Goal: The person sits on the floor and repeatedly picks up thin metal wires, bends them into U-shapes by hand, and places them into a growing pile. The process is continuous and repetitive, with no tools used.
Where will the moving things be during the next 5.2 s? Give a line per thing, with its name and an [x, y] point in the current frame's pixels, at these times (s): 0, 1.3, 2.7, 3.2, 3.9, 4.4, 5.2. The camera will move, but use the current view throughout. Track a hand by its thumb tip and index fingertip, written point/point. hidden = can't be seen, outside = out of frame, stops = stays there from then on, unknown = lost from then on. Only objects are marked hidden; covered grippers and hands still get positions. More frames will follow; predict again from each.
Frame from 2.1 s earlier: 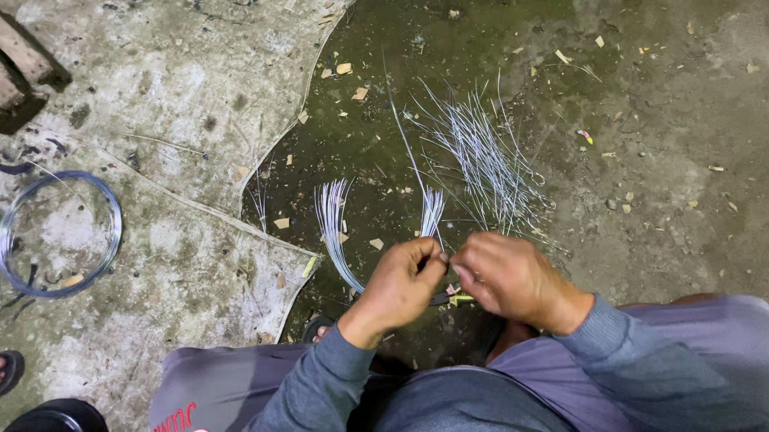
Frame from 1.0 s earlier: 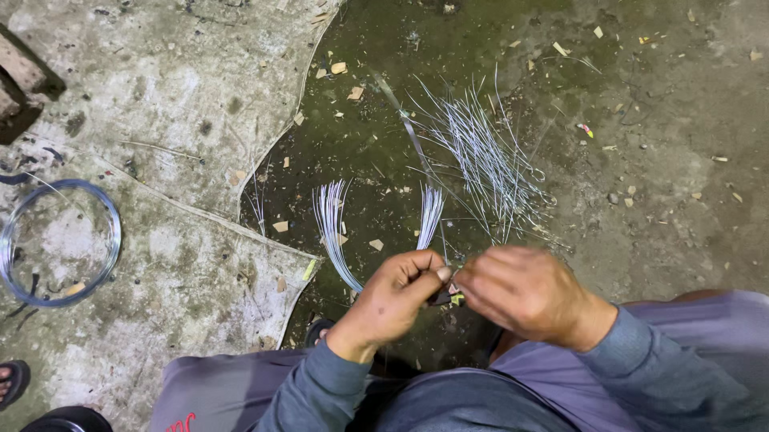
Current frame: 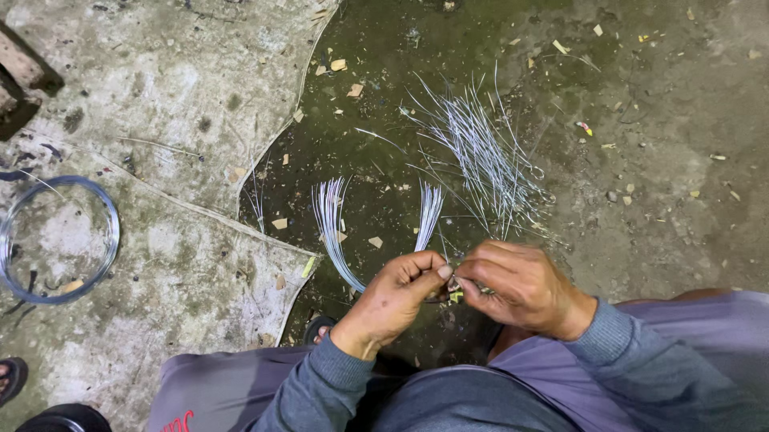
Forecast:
thin metal wire: [440, 216] [536, 228] hidden hidden hidden hidden hidden
left hand: [452, 269]/[453, 286] [449, 263]/[447, 268] [384, 282]/[381, 283] [382, 274]/[381, 274] [386, 269]/[383, 269] [389, 248]/[387, 242] [417, 222]/[416, 208]
right hand: [460, 280]/[462, 270] [615, 186]/[631, 207] [540, 174]/[558, 145] [523, 190]/[531, 165] [504, 196]/[507, 172] [503, 195]/[506, 168] [503, 174]/[500, 142]

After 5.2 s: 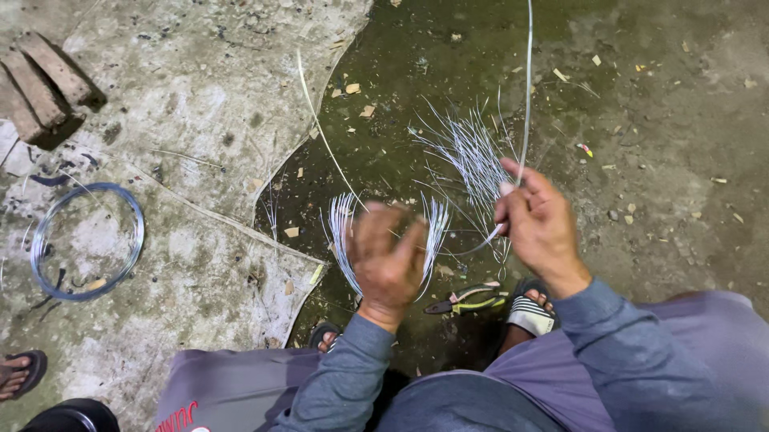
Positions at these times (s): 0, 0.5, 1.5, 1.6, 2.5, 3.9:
thin metal wire: [463, 252] [455, 279] [438, 288] [429, 264] [444, 237] [414, 260]
left hand: [423, 231]/[422, 218] [307, 208]/[307, 188] [388, 210]/[394, 194] [398, 214]/[405, 200] [440, 235]/[445, 228] [361, 208]/[377, 208]
right hand: [504, 192]/[502, 163] [522, 185]/[520, 155] [439, 279]/[434, 262] [441, 254]/[436, 231] [450, 234]/[447, 214] [423, 270]/[425, 263]

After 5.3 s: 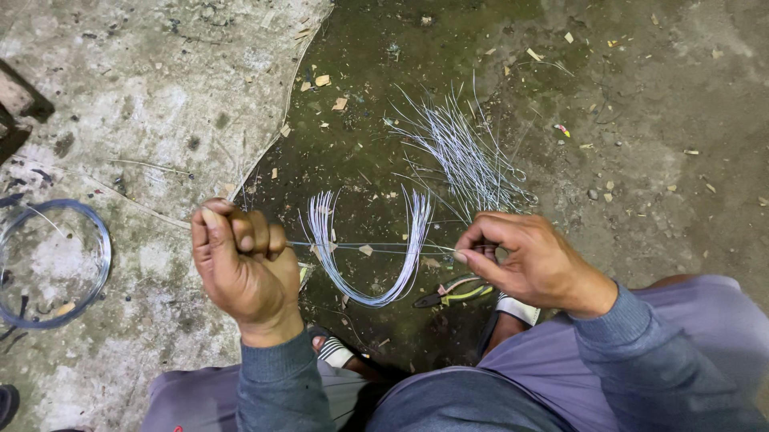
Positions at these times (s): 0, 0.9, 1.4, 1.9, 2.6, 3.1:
thin metal wire: [373, 247] [392, 221] [389, 212] [402, 202] [403, 199] [424, 209]
left hand: [207, 216]/[228, 212] [442, 248]/[443, 242] [435, 240]/[438, 236] [440, 248]/[438, 246] [435, 256]/[429, 257] [440, 269]/[442, 281]
right hand: [462, 260]/[466, 251] [454, 254]/[453, 251] [457, 245]/[453, 251] [451, 248]/[450, 253] [460, 260]/[451, 259] [459, 280]/[460, 270]

